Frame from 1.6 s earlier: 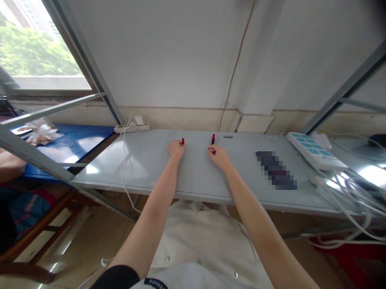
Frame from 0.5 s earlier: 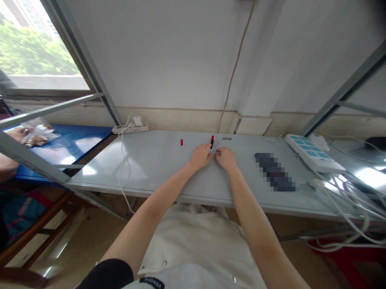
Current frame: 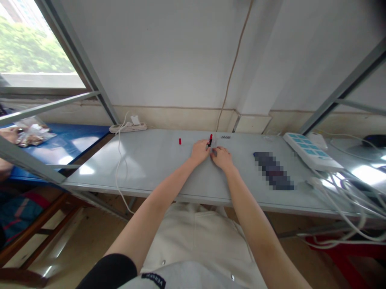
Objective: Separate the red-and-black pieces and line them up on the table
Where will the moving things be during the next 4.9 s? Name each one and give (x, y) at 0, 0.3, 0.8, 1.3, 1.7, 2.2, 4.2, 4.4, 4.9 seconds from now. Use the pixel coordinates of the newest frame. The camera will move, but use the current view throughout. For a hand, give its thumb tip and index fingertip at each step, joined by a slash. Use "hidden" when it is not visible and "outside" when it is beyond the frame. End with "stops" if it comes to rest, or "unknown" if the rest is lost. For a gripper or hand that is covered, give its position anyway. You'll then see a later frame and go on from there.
small black piece: (209, 144) (207, 147) (201, 144) (202, 143) (204, 144) (203, 145) (212, 148) (215, 148) (217, 149)
left hand: (209, 148)/(210, 145) (205, 147)/(206, 146) (197, 144)/(196, 145) (199, 144)/(196, 145) (200, 145)/(198, 146) (199, 146)/(198, 147) (208, 156)/(215, 146) (209, 155)/(215, 146) (215, 146)/(216, 145)
right hand: (212, 154)/(212, 150) (211, 154)/(211, 149) (210, 150)/(208, 148) (212, 147)/(209, 141) (209, 148)/(208, 145) (209, 148)/(208, 147) unknown

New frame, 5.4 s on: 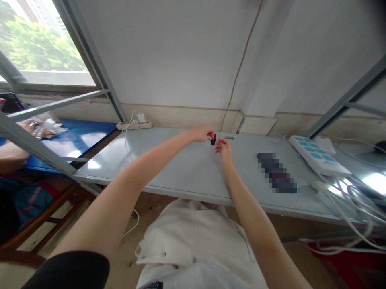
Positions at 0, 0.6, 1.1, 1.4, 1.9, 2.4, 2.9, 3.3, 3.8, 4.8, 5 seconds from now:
small black piece: (212, 142) (189, 141) stops
small black piece: (214, 142) (214, 142) (214, 142) (214, 142) (214, 142) (214, 142) (214, 142) (213, 143) (213, 143) (204, 144) (206, 145)
left hand: (209, 138)/(211, 137) (187, 138)/(189, 139) (186, 138)/(188, 138) (186, 138)/(188, 139) (186, 138)/(188, 138) (186, 139)/(190, 137) (205, 145)/(211, 139) (211, 148)/(216, 138) (214, 145)/(214, 144) (201, 145)/(201, 144) (203, 146)/(202, 145)
right hand: (221, 143)/(219, 141) (219, 145)/(216, 143) (218, 146)/(215, 143) (218, 145)/(215, 143) (218, 145)/(214, 144) (218, 146)/(213, 144) (219, 153)/(217, 148) (216, 153)/(216, 147) (214, 152)/(216, 146) (214, 151)/(213, 148) (215, 146)/(213, 146)

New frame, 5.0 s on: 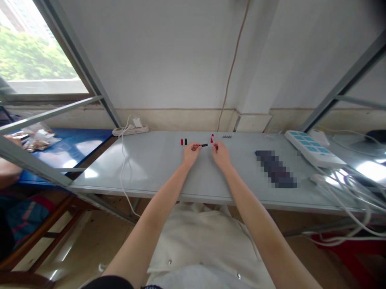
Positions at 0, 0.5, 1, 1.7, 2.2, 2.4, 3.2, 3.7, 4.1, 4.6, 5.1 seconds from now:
small black piece: (204, 145) (203, 143) (204, 141) (206, 143) (211, 143) (212, 143) (213, 140) (191, 139) stops
left hand: (201, 147)/(200, 146) (199, 145)/(199, 144) (204, 148)/(203, 139) (201, 152)/(205, 138) (204, 154)/(211, 139) (205, 154)/(211, 139) (214, 142)/(211, 141) (190, 137)/(190, 136) stops

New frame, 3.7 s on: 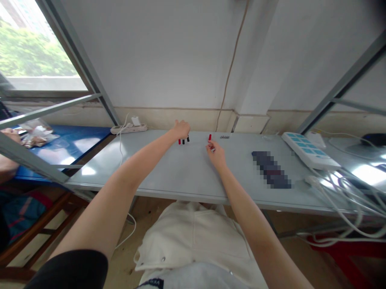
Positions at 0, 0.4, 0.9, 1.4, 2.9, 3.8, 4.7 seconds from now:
left hand: (187, 136)/(187, 135) (186, 137)/(186, 137) (187, 138)/(187, 138) (187, 139)/(186, 138) (209, 142)/(209, 142) (202, 144)/(202, 144) (201, 144)/(200, 143)
right hand: (208, 146)/(207, 141) (208, 147)/(207, 142) (209, 147)/(207, 143) (209, 147)/(207, 143) (213, 150)/(213, 147) (207, 147)/(211, 142) (215, 139)/(216, 143)

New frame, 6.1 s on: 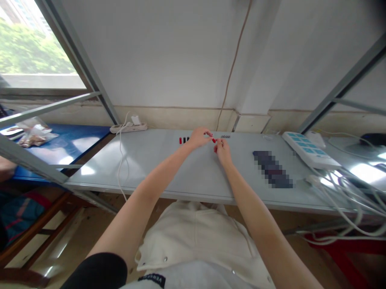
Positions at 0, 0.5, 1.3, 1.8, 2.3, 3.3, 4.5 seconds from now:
small red piece: (214, 140) (194, 140) (191, 140) stops
small red piece: (211, 136) (211, 136) (211, 136) (211, 136) (211, 136) (211, 136) (207, 148)
left hand: (212, 138)/(211, 137) (195, 138)/(194, 137) (191, 138)/(191, 138) (192, 139)/(191, 138) (194, 136)/(193, 135) (206, 149)/(206, 151) (205, 150)/(206, 147)
right hand: (218, 138)/(215, 142) (216, 140)/(213, 143) (215, 141)/(212, 143) (215, 141)/(212, 144) (215, 141)/(211, 144) (210, 139)/(216, 138) (207, 149)/(206, 148)

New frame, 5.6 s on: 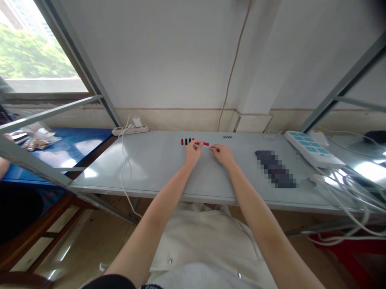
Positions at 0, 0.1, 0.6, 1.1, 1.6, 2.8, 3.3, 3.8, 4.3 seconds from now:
small red piece: (206, 144) (206, 144) (210, 143) (206, 139) (199, 141) (198, 141) (198, 141) hidden hidden
left hand: (202, 143)/(202, 144) (202, 143)/(202, 143) (205, 150)/(210, 139) (192, 144)/(196, 141) (189, 144)/(191, 142) (199, 150)/(203, 148) (200, 151)/(203, 148) (201, 148)/(199, 136) (200, 143)/(202, 142)
right hand: (210, 148)/(210, 149) (210, 148)/(210, 148) (208, 147)/(208, 145) (204, 143)/(205, 143) (197, 145)/(198, 145) (212, 148)/(210, 149) stops

